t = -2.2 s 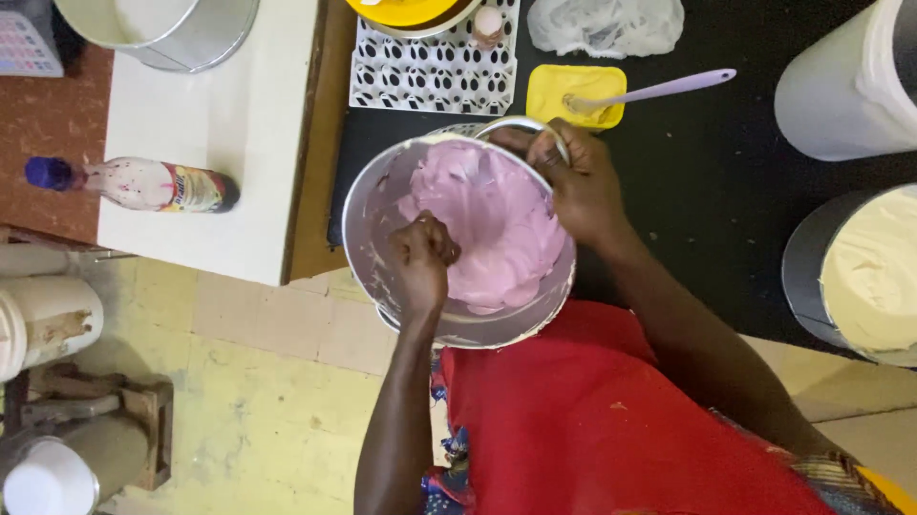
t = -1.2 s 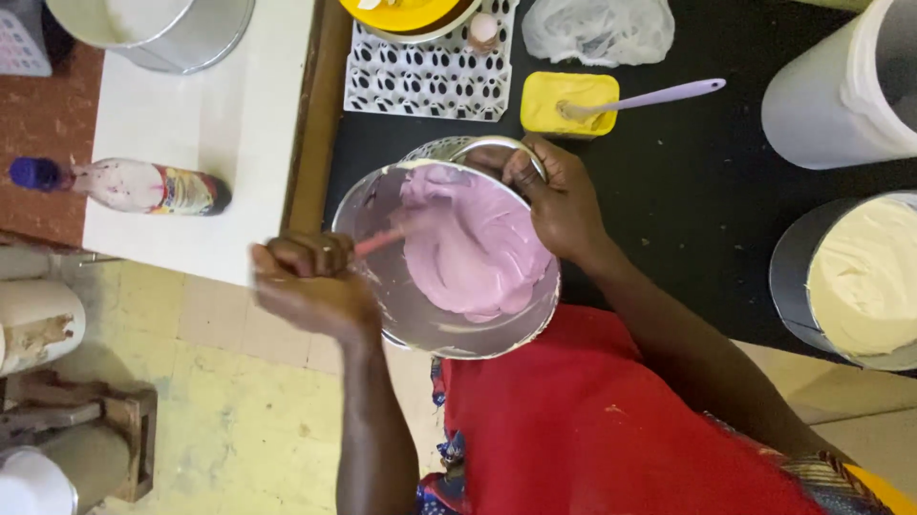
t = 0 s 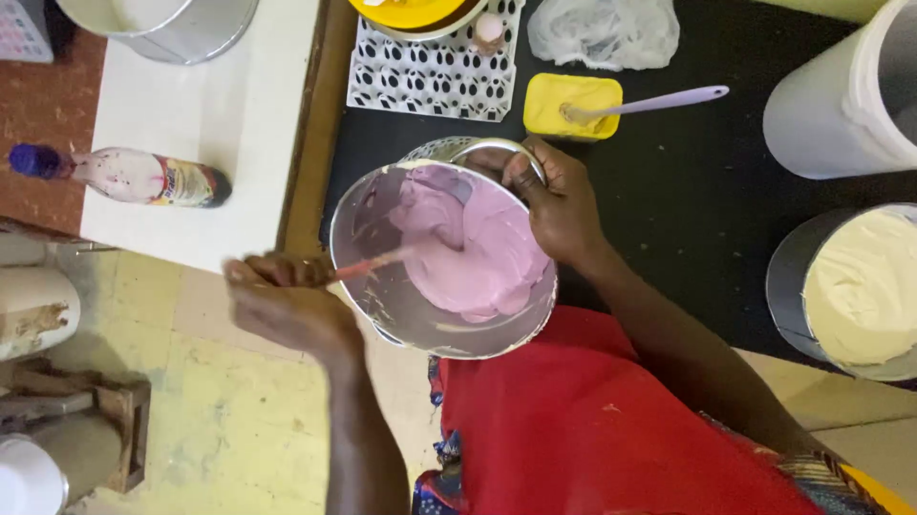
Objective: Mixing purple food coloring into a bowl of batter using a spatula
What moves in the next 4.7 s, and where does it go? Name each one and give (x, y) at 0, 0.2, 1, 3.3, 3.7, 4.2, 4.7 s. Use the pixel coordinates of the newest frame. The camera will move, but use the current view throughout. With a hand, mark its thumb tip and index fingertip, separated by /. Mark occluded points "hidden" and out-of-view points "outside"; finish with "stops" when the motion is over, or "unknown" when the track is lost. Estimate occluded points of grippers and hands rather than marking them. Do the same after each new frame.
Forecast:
pink spatula: (375, 262) (438, 281) hidden hidden hidden hidden hidden
left hand: (261, 273)/(295, 272) (344, 258)/(364, 275) (381, 226)/(399, 242) (409, 212)/(424, 253) (460, 244)/(461, 282) (417, 225)/(446, 259) (411, 224)/(445, 267)
right hand: (503, 149)/(498, 180) (495, 154)/(491, 186) (505, 148)/(501, 177) (518, 140)/(509, 179) (524, 147)/(517, 178) (501, 152)/(498, 177) (505, 147)/(498, 179)

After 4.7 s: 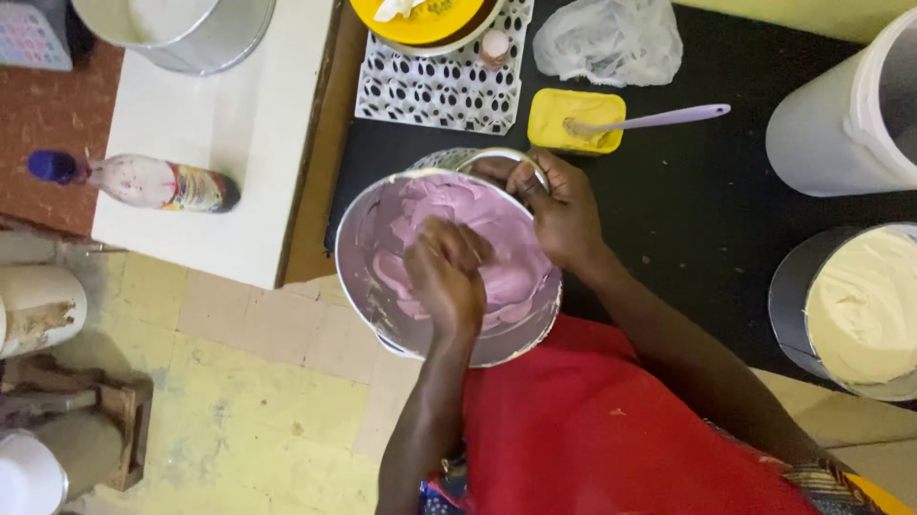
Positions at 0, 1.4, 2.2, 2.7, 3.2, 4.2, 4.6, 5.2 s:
metal pot of pink batter: (449, 267) (485, 219) (522, 215) (519, 223) stops
bottle of purple food coloring: (152, 183) (152, 183) (152, 183) (152, 183) (162, 191) (409, 327) (427, 307) (427, 312)
blue bottle cap: (52, 166) (52, 166) (52, 166) (52, 166) (36, 169) (327, 344) (390, 241) (391, 251)
left hand: (413, 231)/(446, 274) (283, 313)/(330, 328) (215, 320)/(266, 337) (223, 203)/(153, 232) (241, 185)/(212, 189) (443, 354)/(386, 286) (465, 344)/(405, 270) (466, 356)/(404, 278)
right hand: (506, 157)/(499, 189) (626, 171)/(601, 195) (670, 214)/(639, 214) (710, 275)/(680, 265) (721, 241)/(703, 219) (481, 224)/(473, 192) (512, 152)/(520, 111) (521, 156)/(493, 123)

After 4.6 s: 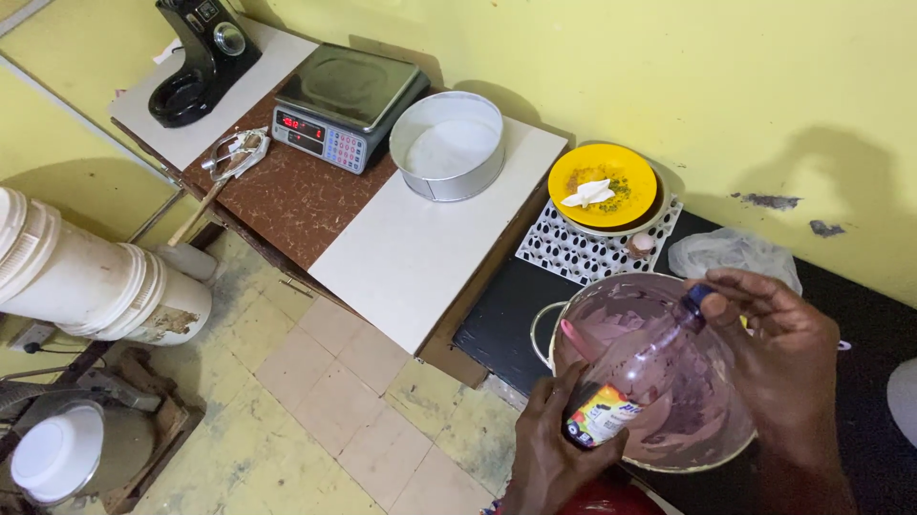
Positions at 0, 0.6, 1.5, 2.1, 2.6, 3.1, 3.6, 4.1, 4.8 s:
bottle of purple food coloring: (626, 379) (627, 382) (645, 403) (651, 408) (647, 403) (642, 404) (642, 404) (606, 390) (572, 397)
blue bottle cap: (698, 300) (703, 302) (742, 337) (756, 343) (751, 335) (748, 341) (746, 341) (773, 332) (771, 381)
left hand: (622, 435)/(583, 362) (623, 444)/(580, 368) (626, 460)/(588, 381) (629, 461)/(590, 384) (625, 455)/(588, 380) (620, 452)/(583, 378) (613, 452)/(577, 378) (586, 440)/(555, 375) (513, 417)/(511, 367)
right hand: (703, 302)/(711, 281) (711, 305)/(690, 282) (741, 331)/(713, 312) (749, 338)/(724, 320) (744, 333)/(725, 317) (742, 346)/(723, 319) (738, 355)/(722, 321) (752, 360)/(759, 308) (705, 409)/(761, 360)

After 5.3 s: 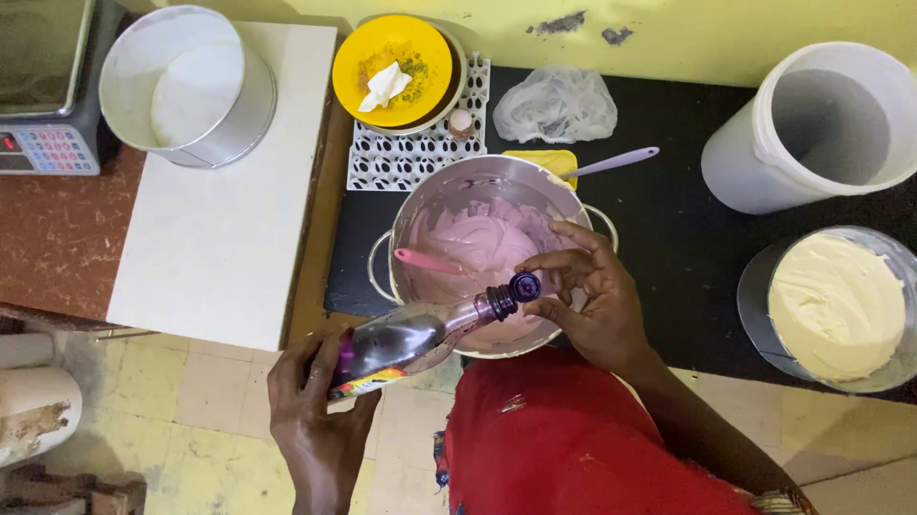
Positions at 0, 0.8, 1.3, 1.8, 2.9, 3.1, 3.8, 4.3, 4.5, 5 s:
bottle of purple food coloring: (405, 342) (410, 337) (412, 337) (418, 335) (413, 337) (414, 336) (418, 338) (395, 334) (363, 332) (267, 344)
blue bottle cap: (526, 286) (522, 290) (525, 292) (529, 293) (528, 294) (527, 294) (531, 296) (528, 275) (522, 262) (515, 242)
left hand: (366, 375)/(342, 331) (351, 367)/(343, 323) (351, 367)/(345, 324) (350, 363)/(349, 319) (347, 368)/(345, 321) (347, 364)/(346, 320) (353, 373)/(350, 321) (376, 374)/(340, 323) (374, 368)/(320, 329) (337, 341)/(285, 335)
right hand: (520, 308)/(552, 230) (523, 310)/(550, 233) (525, 312)/(551, 236) (532, 312)/(555, 237) (531, 313)/(553, 239) (531, 313)/(553, 239) (534, 313)/(556, 240) (528, 294)/(548, 214) (532, 277)/(513, 210) (534, 247)/(478, 211)

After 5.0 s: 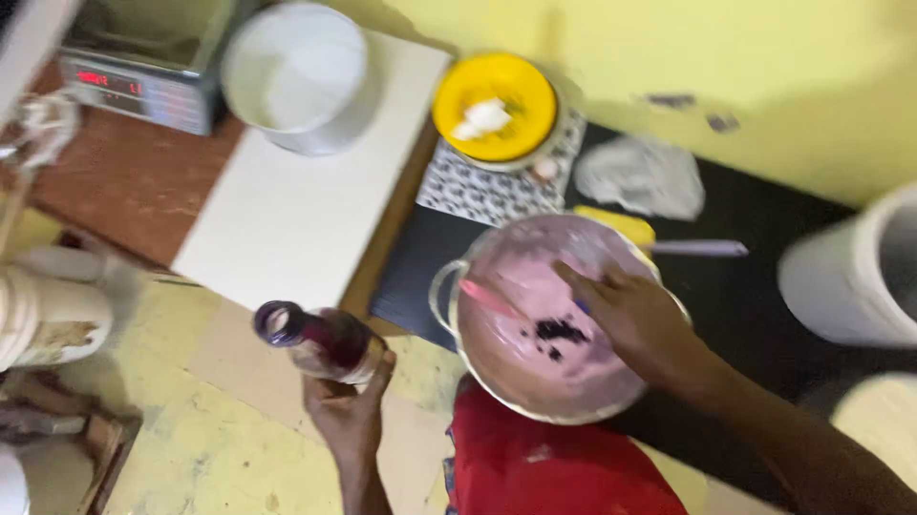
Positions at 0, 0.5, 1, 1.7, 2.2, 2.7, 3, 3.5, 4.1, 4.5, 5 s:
bottle of purple food coloring: (330, 343) (236, 250) (258, 225) (241, 216) stops
blue bottle cap: (582, 302) hidden hidden (573, 303) (565, 333) (481, 294) (341, 293) (231, 314) (186, 187) (195, 195) hidden
left hand: (386, 352)/(338, 333) (294, 256)/(257, 244) (303, 232)/(276, 227) (237, 286)/(192, 300) (208, 288)/(176, 280) (304, 307)/(324, 297) (302, 298)/(346, 294) (226, 315)/(264, 293) (207, 203)/(188, 178) (202, 210)/(204, 184) (200, 210)/(204, 187)
right hand: (599, 311)/(553, 262) (584, 315)/(556, 260) (582, 331)/(577, 264) (571, 322)/(587, 257) (566, 350)/(577, 291) (477, 315)/(504, 280) (334, 312)/(393, 243) (215, 338)/(279, 243) (213, 239)/(234, 181) (219, 233)/(227, 195) (214, 232)/(224, 196)

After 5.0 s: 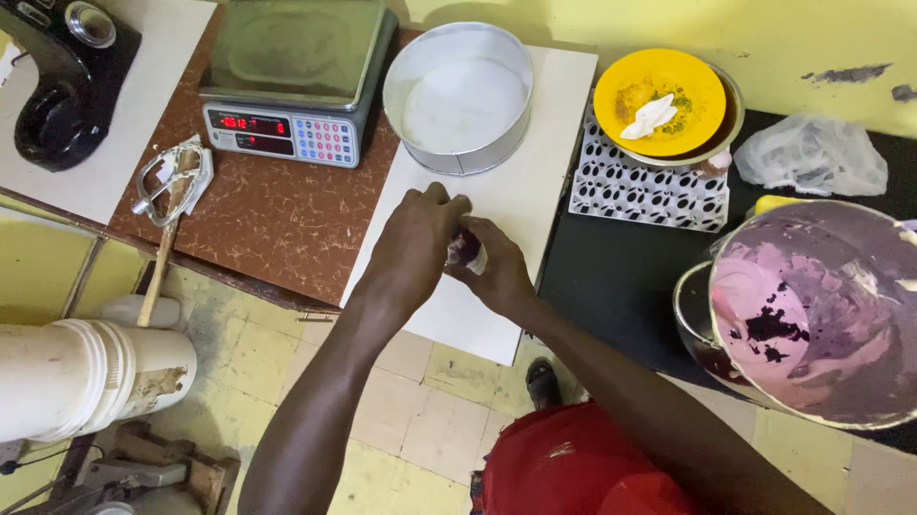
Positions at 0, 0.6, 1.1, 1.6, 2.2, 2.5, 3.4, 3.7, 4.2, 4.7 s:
metal pot of pink batter: (827, 313) (827, 313) (827, 313) (827, 313) (827, 313) (827, 313) (810, 311) (786, 313) (774, 310) (769, 340)
pink spatula: (728, 315) (728, 315) (728, 315) (728, 315) (728, 315) (728, 315) (728, 315) (728, 315) (753, 324) (764, 330)
left hand: (463, 244)/(463, 220) (444, 243)/(437, 205) (451, 236)/(444, 197) (453, 241)/(453, 203) (462, 228)/(450, 198) (501, 259)/(455, 199) (685, 347)/(673, 308) (772, 337)/(772, 302) (725, 332)/(711, 329) (747, 343)/(738, 351)
right hand: (444, 266)/(454, 228) (444, 263)/(452, 227) (445, 259)/(451, 224) (452, 263)/(458, 225) (443, 264)/(456, 214) (519, 359)/(540, 284) outside outside outside outside/(900, 269)

